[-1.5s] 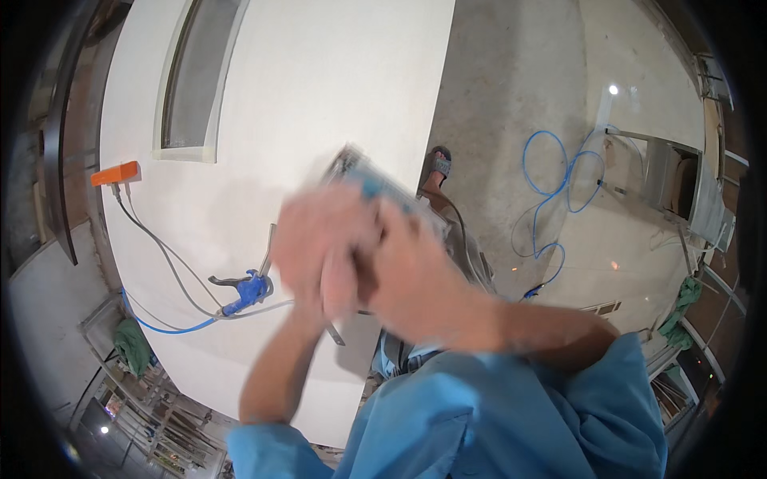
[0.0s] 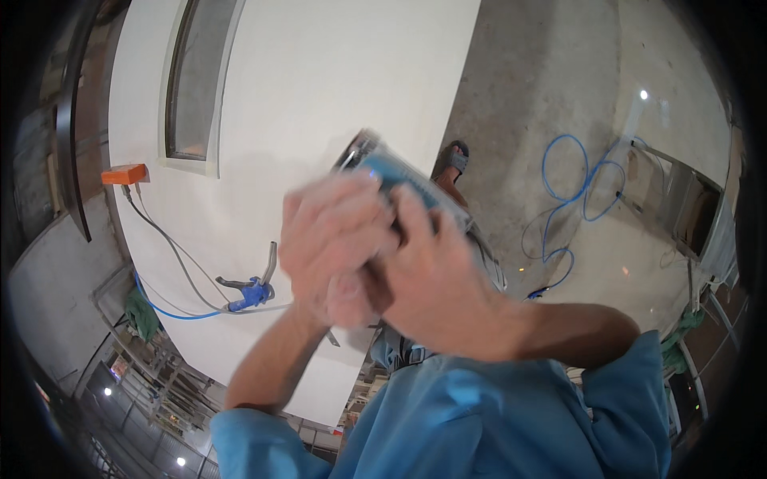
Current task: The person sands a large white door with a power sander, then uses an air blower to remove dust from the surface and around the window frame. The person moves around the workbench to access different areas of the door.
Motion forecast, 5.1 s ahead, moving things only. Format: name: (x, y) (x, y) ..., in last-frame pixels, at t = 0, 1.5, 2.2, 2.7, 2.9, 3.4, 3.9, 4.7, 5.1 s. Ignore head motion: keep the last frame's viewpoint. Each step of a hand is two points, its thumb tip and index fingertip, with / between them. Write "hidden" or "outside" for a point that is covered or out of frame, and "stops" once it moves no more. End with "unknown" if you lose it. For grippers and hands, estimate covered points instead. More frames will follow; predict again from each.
teal power sander: (393, 186) (455, 8) (421, 1) outside outside hidden hidden hidden hidden
left hand: (354, 267)/(384, 232) (443, 200)/(423, 161) (435, 187)/(389, 158) (503, 27)/outside outside (501, 62)/(474, 23) outside (376, 8)/(327, 25) (416, 22)/(366, 29)
right hand: (379, 279)/(368, 240) outside outside unknown

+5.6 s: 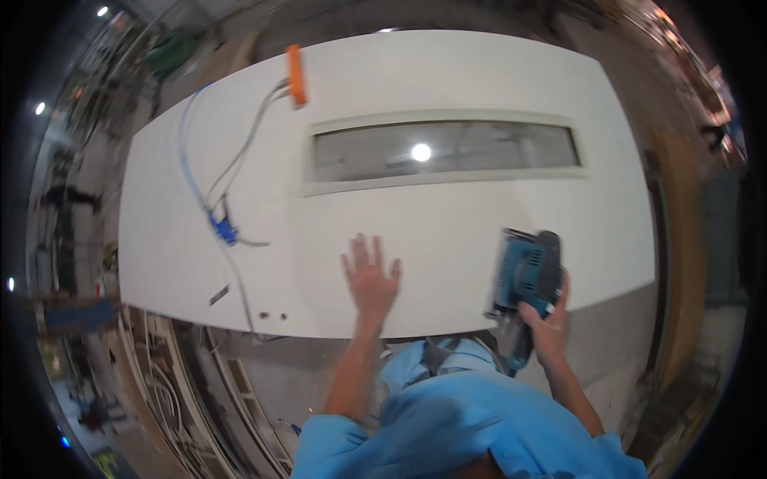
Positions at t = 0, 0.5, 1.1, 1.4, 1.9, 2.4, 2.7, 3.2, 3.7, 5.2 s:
teal power sander: (527, 281) (556, 276) (552, 268) (549, 277) (541, 294) (562, 337) (590, 342) (710, 277) (718, 177) (565, 12)
left hand: (395, 262)/(374, 237) (394, 265)/(375, 243) (302, 271)/(278, 263) (278, 312)/(260, 309) (483, 411)/(468, 371) (538, 417)/(535, 383) (540, 415)/(544, 401) (587, 351)/(584, 345) (651, 262)/(647, 258) (593, 34)/(586, 36)
right hand: (525, 305)/(562, 270) (566, 273)/(563, 277) (537, 259)/(537, 262) (500, 277)/(508, 261) (521, 301)/(515, 306) (555, 351)/(545, 367) (606, 342)/(594, 361) (713, 274)/(706, 288) (725, 162)/(722, 175) outside/(561, 4)

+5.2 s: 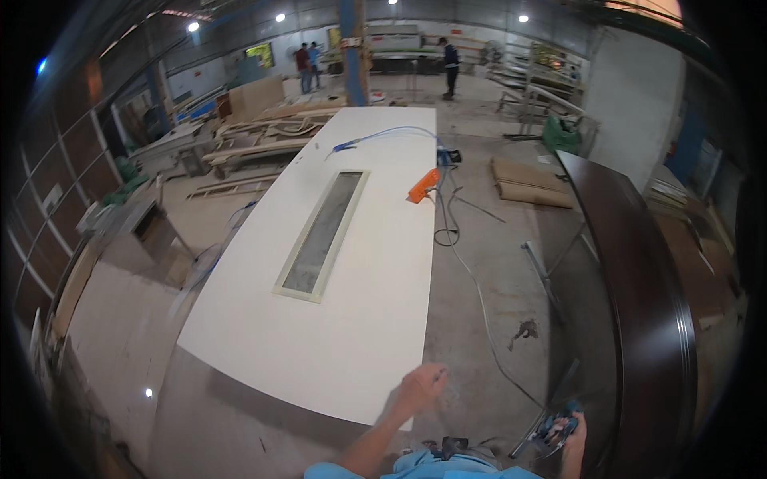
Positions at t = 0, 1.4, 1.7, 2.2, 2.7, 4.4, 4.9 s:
teal power sander: (555, 429) (538, 217) (522, 200) (489, 196) (467, 196) (400, 259) (407, 237)
orange power strip: (423, 186) (477, 235) (448, 248) (424, 248) (427, 246) (450, 236) (450, 236)
left hand: (446, 375)/(444, 366) (470, 200)/(471, 200) (452, 232)/(454, 231) (445, 243)/(447, 242) (445, 236)/(448, 236) (448, 240)/(439, 243) (467, 230)/(462, 235)
right hand: (576, 412)/(569, 420) (545, 227)/(542, 233) (526, 211)/(525, 216) (496, 210)/(501, 214) (474, 210)/(478, 215) (412, 268)/(410, 271) (424, 237)/(422, 238)

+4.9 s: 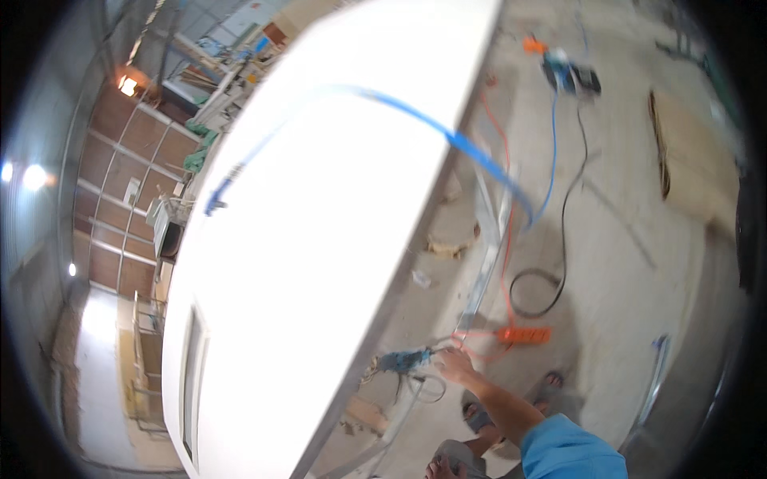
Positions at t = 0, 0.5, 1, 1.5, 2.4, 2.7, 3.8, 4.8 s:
blue air blow gun: (215, 202) (215, 202) (215, 202) (224, 179) (235, 300) (171, 339) (205, 462) (180, 478)
left hand: (479, 456)/(473, 445) (439, 411)/(436, 395) (335, 281)/(298, 268) (286, 244)/(265, 236) (232, 418)/(224, 431) (248, 323)/(233, 337) (233, 329)/(227, 326) (227, 467)/(212, 448)
right hand: (438, 365)/(439, 358) (608, 246)/(606, 242) (235, 190)/(245, 161) (253, 164)/(241, 156) (349, 283)/(287, 249) (225, 352)/(224, 304) outside/(264, 473) outside

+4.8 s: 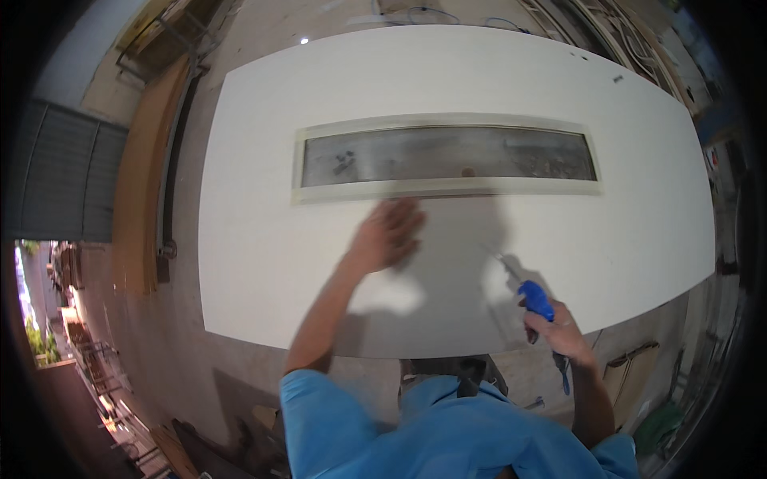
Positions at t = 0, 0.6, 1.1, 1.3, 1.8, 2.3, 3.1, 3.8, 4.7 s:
blue air blow gun: (535, 299) (502, 326) (559, 349) (526, 392) (479, 404) (386, 412) (275, 352) (231, 276) (239, 242)
left hand: (413, 242)/(420, 212) (406, 300)/(405, 267) (465, 336)/(477, 317) (359, 325)/(349, 300) (421, 345)/(421, 321) (301, 329)/(281, 307) (266, 310)/(273, 290) (307, 165)/(307, 139) (323, 167)/(319, 164)
right hand: (528, 315)/(524, 310) (509, 355)/(507, 346) (553, 373)/(552, 363) (530, 404)/(529, 393) (483, 416)/(481, 401) (394, 426)/(398, 417) (291, 363)/(301, 359) (246, 286)/(256, 291) (244, 250)/(260, 257)

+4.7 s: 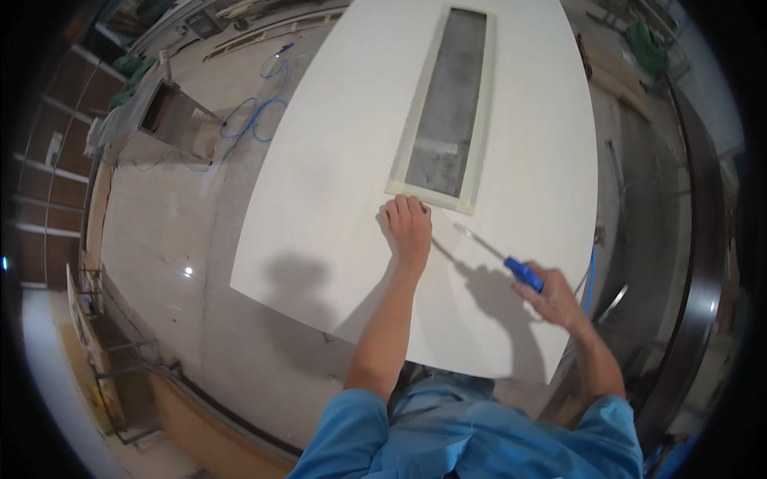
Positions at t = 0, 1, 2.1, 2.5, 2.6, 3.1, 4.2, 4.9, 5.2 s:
blue air blow gun: (524, 274) (496, 286) (474, 253) (473, 237) (464, 263) (441, 285) (441, 275) (452, 278) (490, 242)
left hand: (419, 208)/(417, 208) (327, 218)/(325, 189) (392, 170)/(399, 144) (392, 186)/(397, 166) (381, 226)/(390, 204) (314, 276)/(311, 253) (400, 159)/(400, 134) (392, 142)/(404, 123) (400, 141)/(406, 116)
right hand: (514, 291)/(518, 280) (492, 297)/(497, 286) (475, 264)/(477, 241) (460, 262)/(465, 246) (455, 274)/(459, 260) (446, 295)/(442, 279) (447, 274)/(445, 252) (459, 280)/(458, 254) (485, 253)/(495, 240)

